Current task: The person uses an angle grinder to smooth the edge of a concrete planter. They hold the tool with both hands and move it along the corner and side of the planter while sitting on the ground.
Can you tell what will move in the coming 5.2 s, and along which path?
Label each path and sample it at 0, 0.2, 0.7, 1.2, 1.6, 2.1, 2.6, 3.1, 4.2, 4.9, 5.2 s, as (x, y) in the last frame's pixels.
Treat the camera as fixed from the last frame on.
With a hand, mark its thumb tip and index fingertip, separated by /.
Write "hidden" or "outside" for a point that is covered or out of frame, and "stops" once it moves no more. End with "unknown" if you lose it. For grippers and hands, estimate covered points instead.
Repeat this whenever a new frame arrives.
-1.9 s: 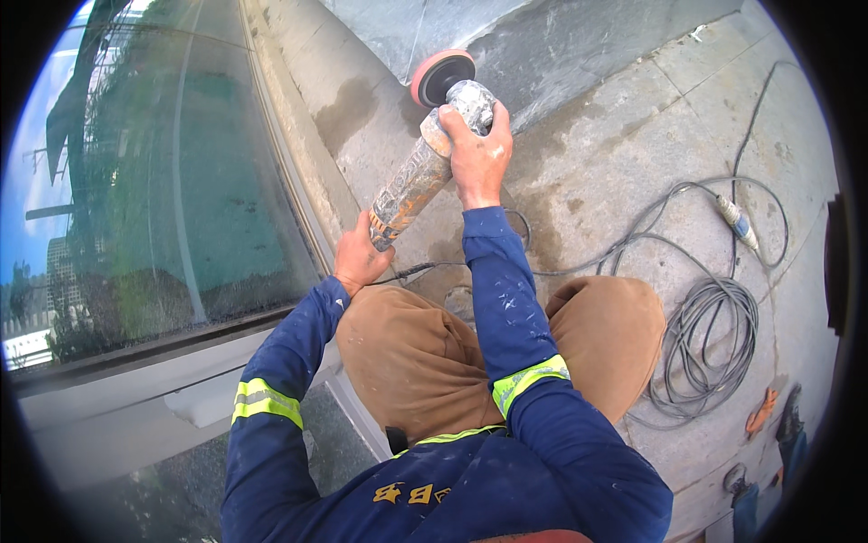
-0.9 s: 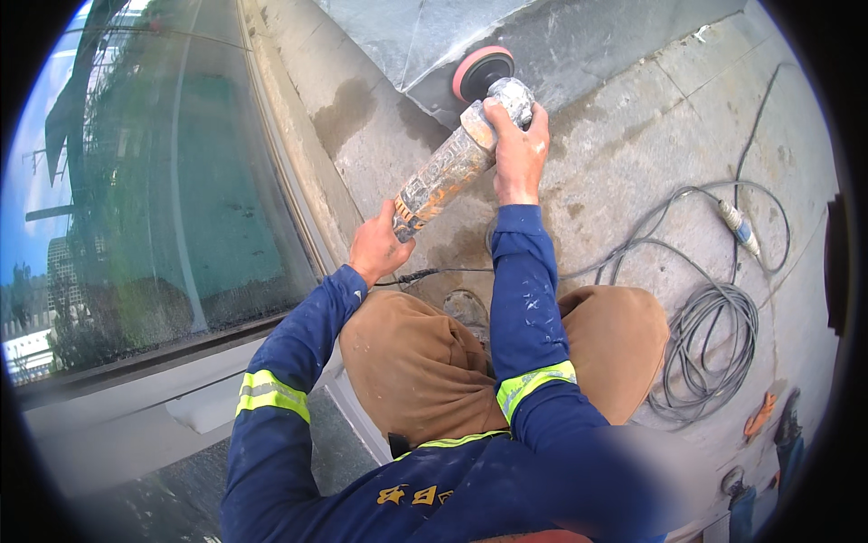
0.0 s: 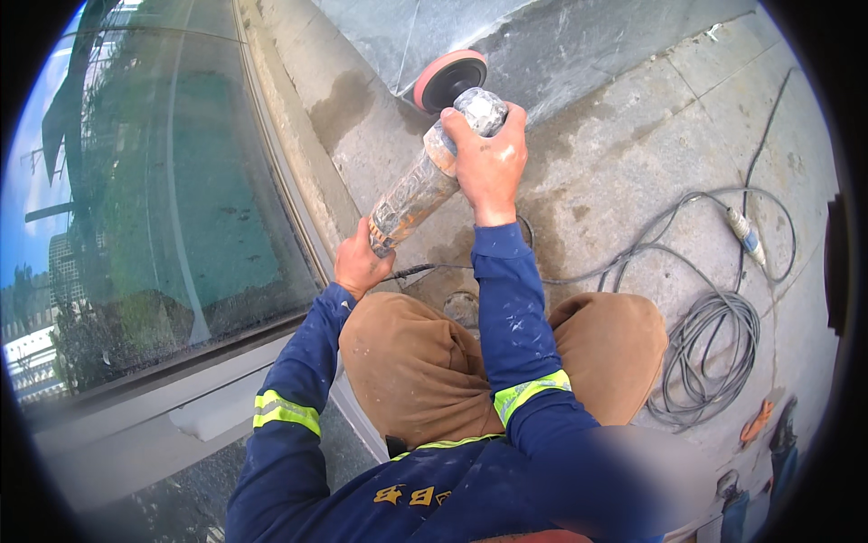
dusty angle grinder with pink pad: (426, 181) (423, 184) (415, 186) (432, 189) (423, 184) (425, 174) (441, 178) (450, 176) (497, 210) (492, 208) (432, 216)
left hand: (391, 249)/(372, 219) (390, 250)/(373, 220) (386, 254)/(369, 225) (391, 257)/(376, 225) (390, 255)/(374, 223) (392, 248)/(378, 216) (397, 251)/(383, 217) (400, 252)/(386, 217) (412, 184)/(417, 135) (419, 202)/(414, 173) (396, 283)/(373, 247)
right hand: (449, 111)/(493, 107) (446, 115)/(492, 109) (431, 116)/(477, 107) (455, 117)/(495, 117) (447, 115)/(492, 111) (448, 100)/(495, 95) (467, 107)/(505, 108) (480, 108)/(515, 110) (550, 160)/(547, 153) (545, 159)/(543, 150) (476, 157)/(489, 151)

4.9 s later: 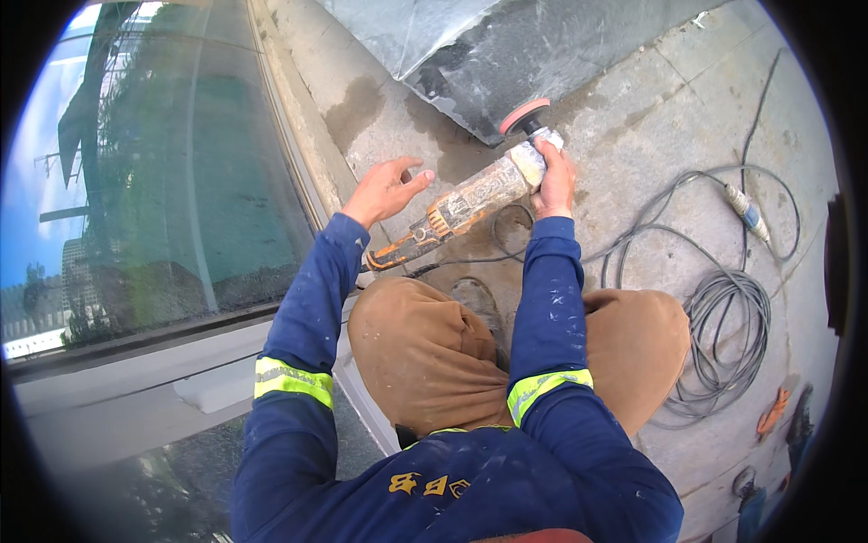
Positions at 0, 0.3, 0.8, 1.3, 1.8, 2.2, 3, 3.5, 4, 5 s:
dusty angle grinder with pink pad: (490, 189) (433, 198) (410, 191) (414, 195) (408, 191) (412, 190) (414, 193) (431, 197) (462, 160) (425, 153)
left hand: (420, 183)/(415, 159) (401, 263)/(379, 231) (375, 254)/(358, 235) (377, 256)/(362, 235) (376, 254)/(361, 233) (378, 253)/(364, 234) (381, 255)/(366, 234) (388, 254)/(376, 233) (399, 222)/(390, 185) (387, 230)/(369, 200)
right hand: (535, 139)/(534, 133) (471, 139)/(484, 137) (432, 135)/(457, 135) (438, 139)/(464, 141) (434, 136)/(459, 136) (436, 136)/(462, 137) (436, 139)/(464, 139) (461, 146)/(481, 148) (517, 139)/(525, 130) (422, 127)/(485, 116)

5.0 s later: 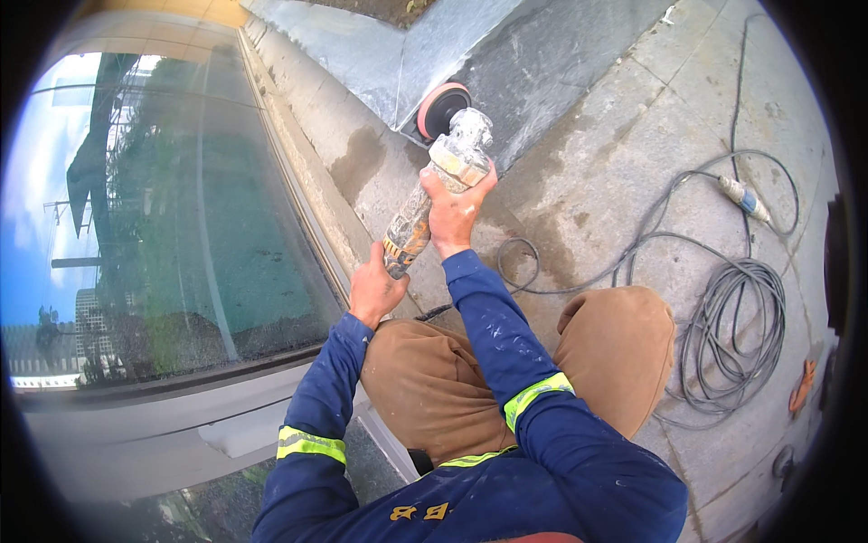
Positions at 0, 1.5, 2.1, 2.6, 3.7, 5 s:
dusty angle grinder with pink pad: (431, 197) (442, 167) (469, 176) (605, 129) hidden (361, 231)
left hand: (403, 273)/(384, 246) (414, 250)/(397, 223) (429, 250)/(413, 218) (533, 247)/(519, 185) unknown
right hand: (426, 173)/(483, 156) (434, 146)/(496, 127) (473, 145)/(523, 134) (628, 66)/(637, 49) unknown

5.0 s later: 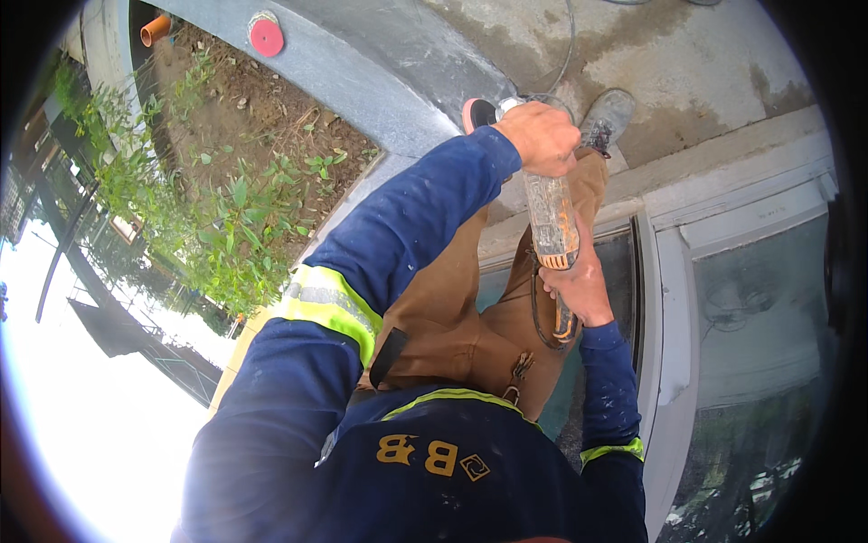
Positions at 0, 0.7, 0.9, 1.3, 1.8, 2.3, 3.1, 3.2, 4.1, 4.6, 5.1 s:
dusty angle grinder with pink pad: (549, 197) (546, 199) (545, 195) (550, 194) (548, 188) (547, 188) (554, 194) (551, 193) (548, 185) (543, 182) (541, 174)
left hand: (564, 154)/(553, 147) (551, 157)/(537, 151) (550, 152)/(538, 146) (554, 155)/(543, 148) (551, 147)/(540, 141) (549, 145)/(538, 140) (556, 151)/(544, 146) (556, 151)/(544, 146) (547, 140)/(537, 136) (544, 137)/(533, 132) (542, 130)/(530, 125)
right hand: (544, 272)/(571, 211) (557, 265)/(572, 205) (554, 259)/(571, 200) (563, 259)/(577, 199) (567, 254)/(574, 190) (567, 252)/(571, 189) (571, 257)/(578, 197) (570, 257)/(578, 196) (566, 251)/(571, 188) (565, 248)/(571, 185) (564, 240)/(568, 178)

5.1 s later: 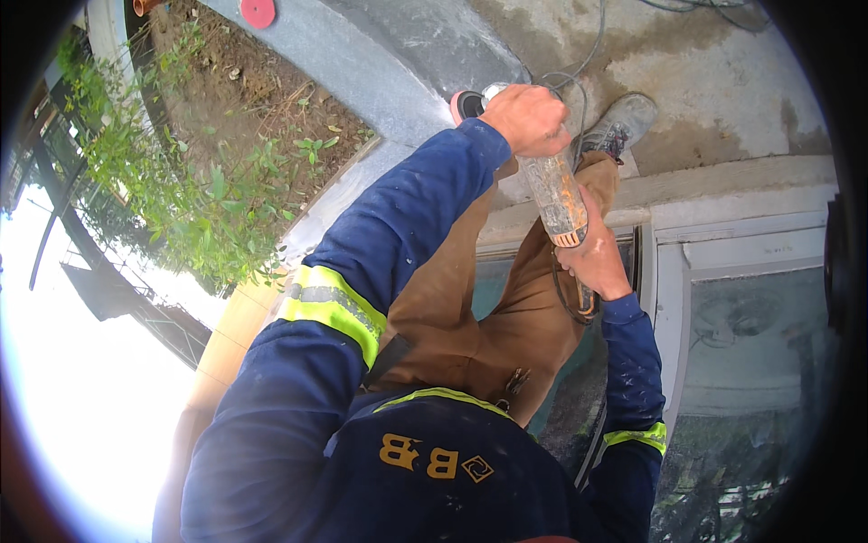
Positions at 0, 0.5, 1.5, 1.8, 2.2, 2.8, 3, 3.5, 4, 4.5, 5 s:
dusty angle grinder with pink pad: (549, 179) (551, 187) (554, 183) (559, 189) (557, 193) (562, 207) (554, 198) stops
left hand: (558, 134)/(545, 126) (558, 138)/(545, 131) (561, 135)/(547, 128) (568, 145)/(553, 137) (567, 150)/(554, 140) (572, 162)/(559, 154) (566, 154)/(553, 146) (569, 158)/(557, 151) (562, 148)/(550, 140) stops
right hand: (564, 251)/(577, 187) (566, 255)/(578, 189) (567, 254)/(577, 188) (573, 259)/(584, 194) (567, 262)/(580, 199) (571, 273)/(587, 212) (566, 266)/(582, 204) (571, 267)/(584, 205) (564, 258)/(577, 198) stops

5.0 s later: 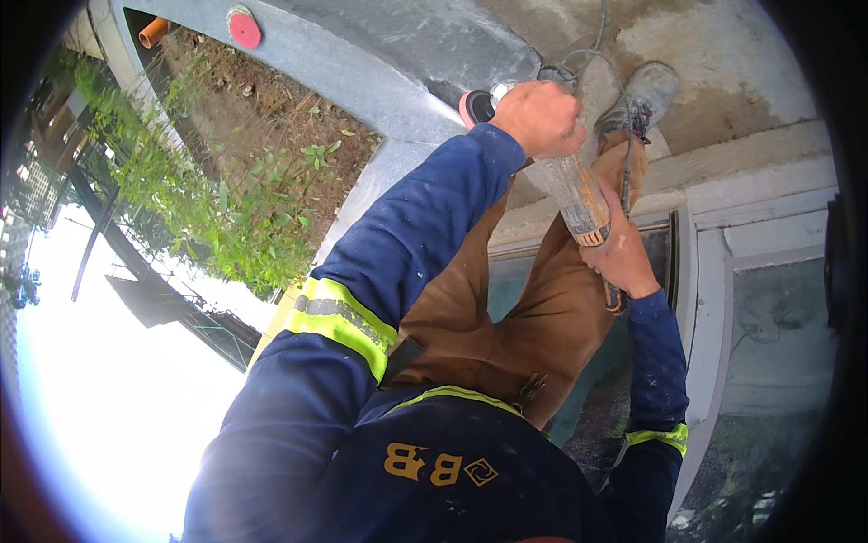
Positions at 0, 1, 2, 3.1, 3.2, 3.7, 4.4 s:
dusty angle grinder with pink pad: (570, 181) (571, 178) (579, 185) (595, 221) stops
left hand: (575, 130)/(563, 123) (575, 128)/(563, 123) (579, 133)/(567, 126) (602, 173)/(591, 162) (596, 168)/(586, 158) stops
right hand: (589, 250)/(598, 182) (588, 249)/(599, 182) (593, 249)/(603, 183) (603, 299)/(623, 236) (602, 295)/(620, 233) (609, 290)/(620, 229) (609, 288)/(620, 225)

